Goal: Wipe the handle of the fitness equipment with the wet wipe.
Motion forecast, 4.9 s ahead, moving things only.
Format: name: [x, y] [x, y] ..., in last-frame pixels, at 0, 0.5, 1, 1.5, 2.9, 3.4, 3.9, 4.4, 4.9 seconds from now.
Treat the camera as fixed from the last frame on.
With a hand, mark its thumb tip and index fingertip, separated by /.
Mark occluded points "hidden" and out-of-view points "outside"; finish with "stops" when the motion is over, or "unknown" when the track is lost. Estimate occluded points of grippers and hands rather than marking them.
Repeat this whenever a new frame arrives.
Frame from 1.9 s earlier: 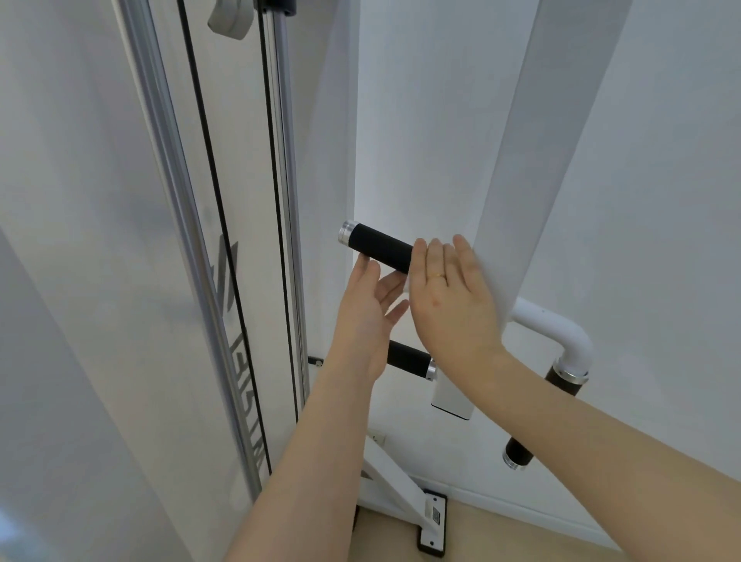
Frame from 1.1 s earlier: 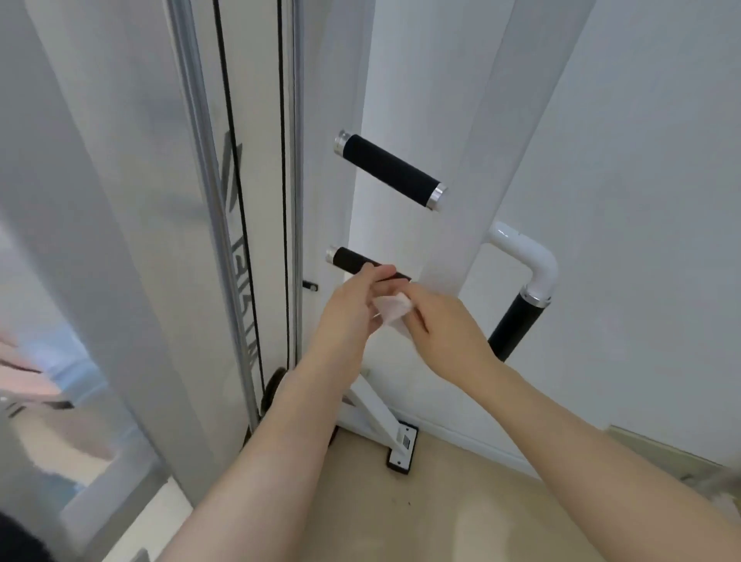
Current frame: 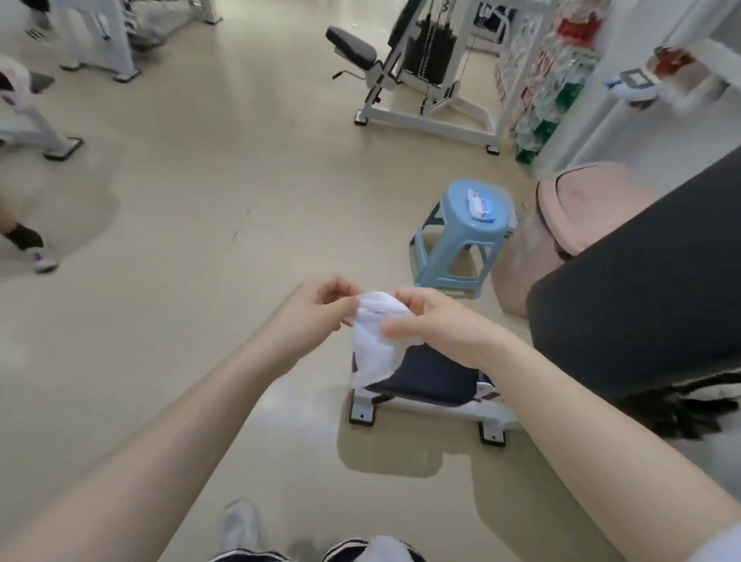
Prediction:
white wet wipe: [376, 335] [245, 173] [264, 34] outside outside outside outside outside outside
left hand: [362, 304]/[368, 305] [232, 157]/[239, 139] [255, 23]/[255, 26] outside outside outside outside outside outside
right hand: [381, 329]/[369, 321] [257, 157]/[249, 166] [283, 23]/[277, 22] outside outside outside outside outside outside

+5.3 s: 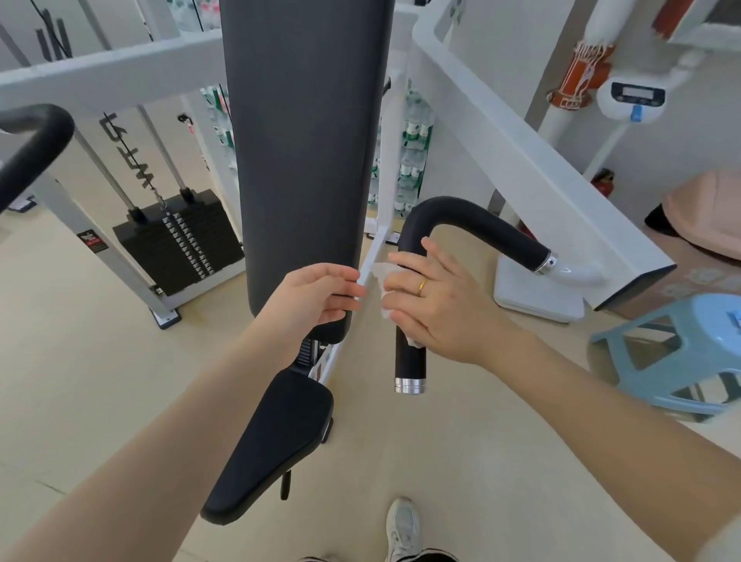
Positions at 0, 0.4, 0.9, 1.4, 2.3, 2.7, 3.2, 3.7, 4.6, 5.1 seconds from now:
white wet wipe: [390, 290] [410, 226] [439, 210] [498, 261] hidden hidden [456, 297] [458, 240] [442, 233] [433, 249]
left hand: [344, 282]/[361, 276] [372, 250]/[388, 241] [428, 230]/[427, 188] [423, 233]/[425, 190] [384, 236]/[377, 205] [352, 245]/[366, 236] [421, 213]/[431, 191] [429, 221]/[442, 186] [419, 233]/[424, 198] [405, 246]/[412, 217]
right hand: [391, 303]/[394, 304] [410, 208]/[416, 216] [454, 229]/[456, 196] [510, 241]/[514, 233] [411, 247]/[396, 240] [387, 294]/[382, 296] [469, 261]/[452, 240] [460, 237]/[466, 223] [434, 226]/[423, 218] [414, 254]/[395, 246]

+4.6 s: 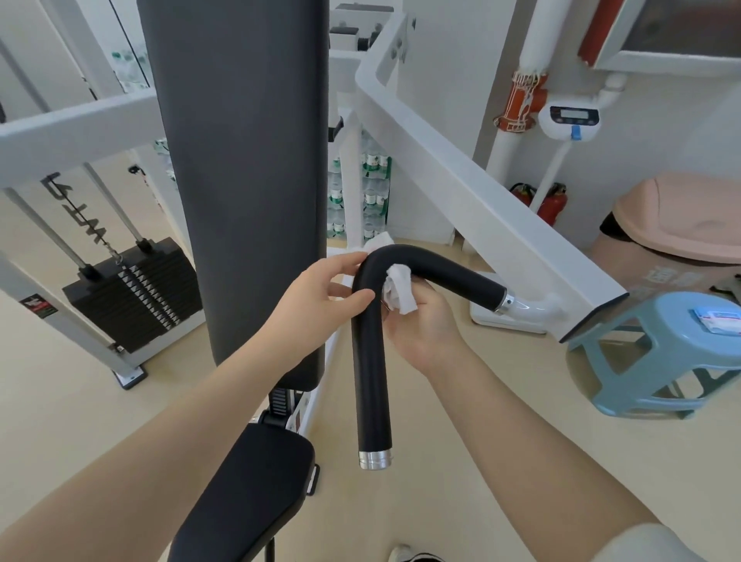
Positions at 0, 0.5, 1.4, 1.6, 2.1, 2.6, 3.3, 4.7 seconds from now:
white wet wipe: [396, 282] [388, 301] [400, 359] [392, 410] [365, 425] [374, 395] [366, 241] [464, 302]
left hand: [370, 287]/[373, 249] [358, 302]/[363, 269] [357, 336]/[361, 281] [366, 353]/[360, 280] [342, 316]/[356, 284] [322, 297]/[348, 295] [379, 284]/[382, 253] [376, 286]/[371, 249]
right hand: [387, 275]/[375, 269] [368, 308]/[349, 301] [372, 350]/[358, 362] [378, 383]/[357, 394] [367, 411]/[357, 364] [374, 363]/[351, 367] [395, 279]/[368, 249] [490, 297]/[485, 286]

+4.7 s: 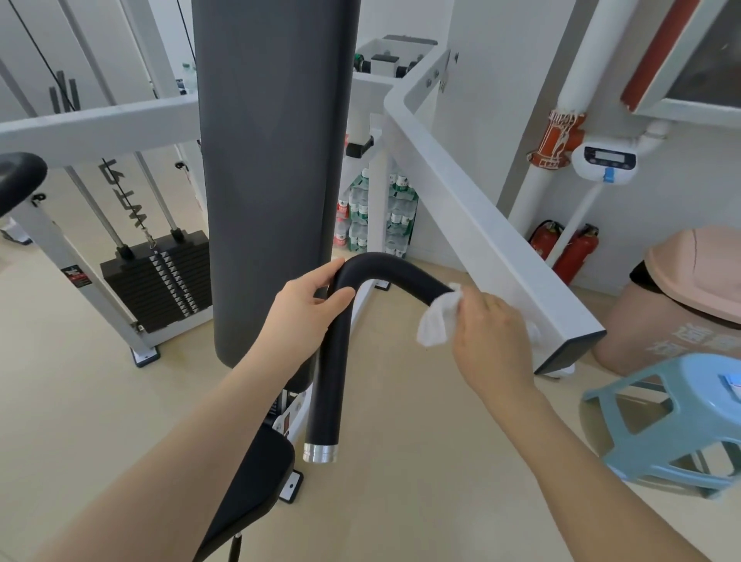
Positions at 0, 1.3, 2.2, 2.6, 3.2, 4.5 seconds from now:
white wet wipe: [441, 316] [335, 333] [314, 430] [306, 424] [350, 273] [432, 299]
left hand: [350, 286]/[352, 251] [327, 301]/[341, 304] [329, 315]/[344, 299] [319, 288]/[335, 292] [301, 275]/[318, 270] [328, 286]/[354, 273]
right hand: [466, 315]/[464, 304] [365, 356]/[335, 331] [319, 413]/[321, 399] [336, 425]/[309, 410] [363, 260]/[364, 243] [459, 291]/[459, 295]

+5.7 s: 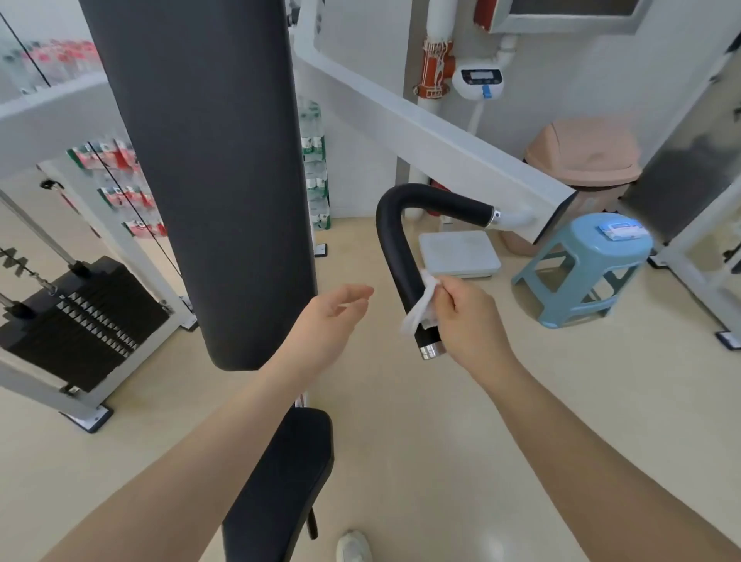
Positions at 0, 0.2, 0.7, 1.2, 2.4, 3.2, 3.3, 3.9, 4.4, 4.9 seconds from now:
white wet wipe: [421, 305] [356, 331] [27, 534] outside outside outside outside outside outside outside
left hand: [363, 296]/[377, 284] [331, 317]/[340, 293] [10, 521]/[27, 492] outside outside outside outside outside outside outside
right hand: [438, 283]/[423, 301] [369, 308]/[350, 301] [8, 519]/[31, 481] outside outside outside outside outside outside outside

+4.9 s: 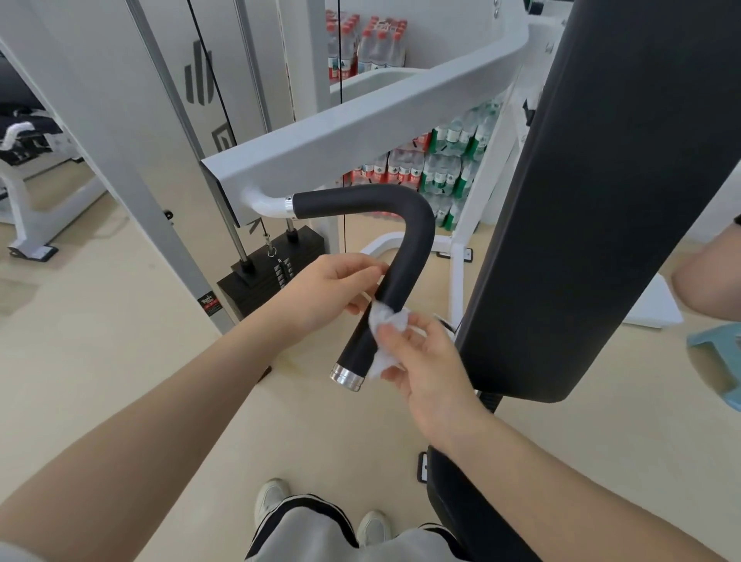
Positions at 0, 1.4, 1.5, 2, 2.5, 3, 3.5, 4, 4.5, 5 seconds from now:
white wet wipe: [387, 334] [334, 183] [322, 210] [314, 200] [309, 185] [391, 218] [417, 234] [394, 345] [360, 382] [469, 426]
left hand: [379, 267]/[401, 272] [326, 206]/[341, 220] [296, 198]/[308, 213] [284, 225]/[274, 208] [287, 217]/[277, 204] [335, 229]/[350, 225] [387, 294]/[404, 256] [377, 330]/[400, 262] [374, 327]/[392, 268] [426, 391]/[443, 358]
right hand: [374, 323]/[381, 315] [338, 209]/[310, 195] [327, 204]/[299, 197] [313, 216]/[325, 202] [323, 204]/[317, 193] [377, 201]/[377, 205] [433, 210]/[399, 216] [416, 308]/[374, 312] [364, 353]/[339, 354] [467, 411]/[438, 405]

